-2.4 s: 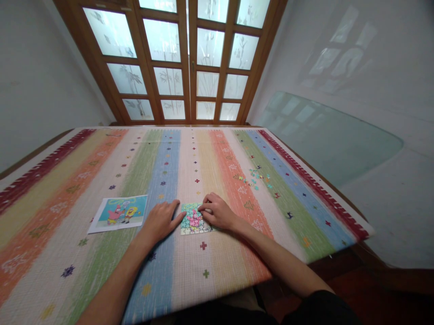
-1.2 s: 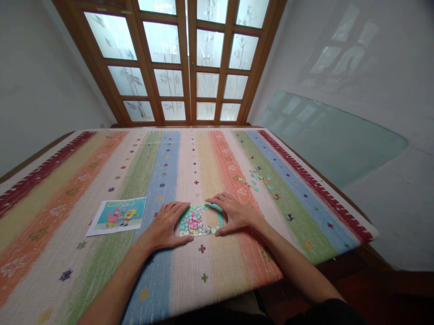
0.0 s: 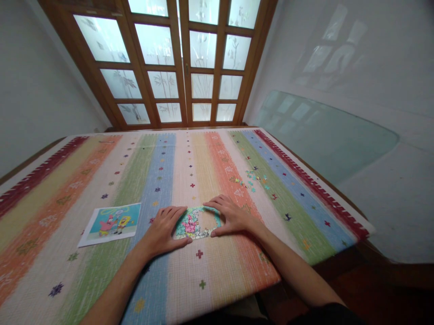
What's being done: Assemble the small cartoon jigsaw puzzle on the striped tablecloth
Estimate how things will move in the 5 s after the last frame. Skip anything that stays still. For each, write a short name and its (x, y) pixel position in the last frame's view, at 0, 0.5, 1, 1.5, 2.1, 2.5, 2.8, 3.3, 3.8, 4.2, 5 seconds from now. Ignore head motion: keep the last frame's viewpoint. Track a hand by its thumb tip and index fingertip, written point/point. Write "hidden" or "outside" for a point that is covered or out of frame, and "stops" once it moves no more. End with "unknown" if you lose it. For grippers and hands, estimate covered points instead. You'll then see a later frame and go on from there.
teal and white puzzle piece: hidden hidden (265, 177) (267, 178) (259, 175) (225, 192) (216, 200) (209, 210) (209, 210) (207, 211) (199, 212)
right hand: (212, 240)/(202, 208) (239, 182)/(239, 177) (266, 179)/(263, 175) (266, 180)/(265, 175) (258, 176)/(256, 173) (227, 192)/(226, 187) (216, 206)/(215, 200) (209, 211)/(209, 210) (211, 218)/(208, 211) (210, 217)/(206, 211) (203, 218)/(196, 212)

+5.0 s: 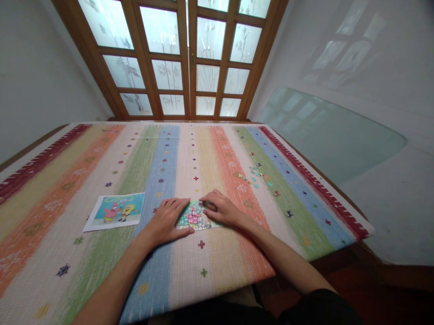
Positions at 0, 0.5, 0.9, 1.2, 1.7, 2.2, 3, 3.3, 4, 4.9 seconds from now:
yellow patterned puzzle piece: hidden hidden hidden hidden hidden hidden hidden (262, 173) (262, 175) (234, 184)
right hand: (205, 211)/(199, 204) (204, 210)/(198, 204) (204, 208)/(199, 205) (208, 205)/(200, 203) (219, 193)/(216, 194) (226, 191)/(221, 192) (238, 181)/(236, 181) (262, 175)/(260, 173) (261, 173)/(262, 176) (235, 185)/(236, 184)

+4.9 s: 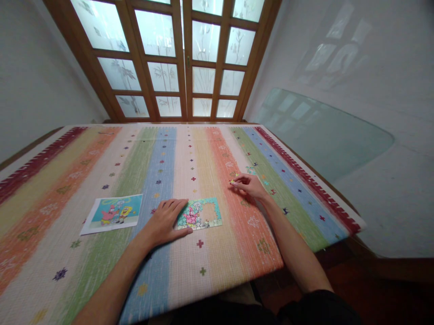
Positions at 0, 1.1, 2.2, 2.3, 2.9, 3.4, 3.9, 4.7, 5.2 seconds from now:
yellow patterned puzzle piece: (231, 183) (219, 197) (204, 218) stops
right hand: (232, 185)/(234, 183) (220, 196)/(218, 195) (205, 219)/(203, 221) (205, 219)/(204, 220) (205, 219)/(205, 220) (205, 220)/(205, 221) (232, 180)/(231, 180) (252, 175)/(253, 168) (251, 176)/(254, 171)

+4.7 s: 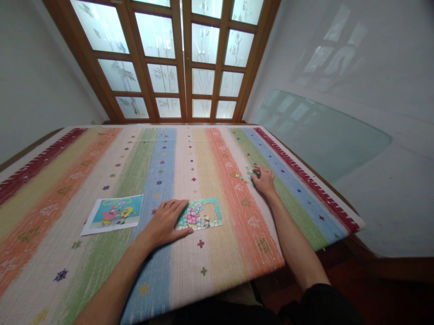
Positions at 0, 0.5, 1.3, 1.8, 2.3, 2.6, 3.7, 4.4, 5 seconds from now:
turquoise puzzle piece: (254, 172) (254, 174) (233, 182) (225, 194) (226, 197) (227, 195) (234, 192) stops
right hand: (252, 176)/(253, 168) (251, 177)/(254, 171) (235, 181)/(236, 176) (224, 202)/(225, 192) (227, 202)/(225, 198) (230, 198)/(224, 199) (262, 180)/(255, 177) unknown

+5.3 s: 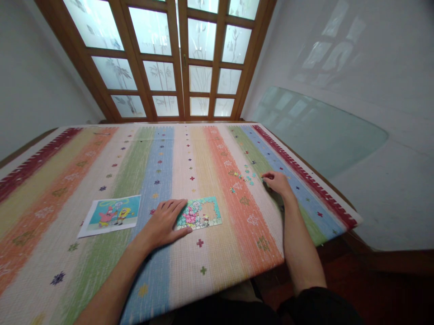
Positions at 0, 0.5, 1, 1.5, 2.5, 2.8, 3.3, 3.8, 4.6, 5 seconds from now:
right hand: (265, 177)/(262, 177) (248, 177)/(246, 173) (255, 182)/(252, 181) (252, 179)/(247, 177) (256, 185)/(253, 184) (255, 186)/(253, 185) (255, 186)/(254, 185) (260, 186)/(256, 185) (282, 172)/(279, 169) (281, 173)/(278, 169)

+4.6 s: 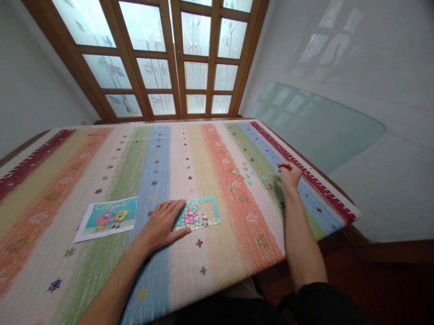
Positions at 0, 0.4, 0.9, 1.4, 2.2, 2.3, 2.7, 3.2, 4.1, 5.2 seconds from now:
green and yellow puzzle piece: hidden hidden hidden (238, 174) (238, 174) (239, 174) (229, 179) (202, 211) (200, 214) (200, 217)
right hand: (281, 168)/(278, 166) (279, 169)/(276, 166) (275, 171)/(272, 166) (265, 170)/(262, 168) (239, 177)/(238, 175) (239, 177)/(239, 175) (230, 179)/(228, 178) (203, 214)/(201, 212) (201, 217)/(199, 215) (203, 218)/(201, 218)

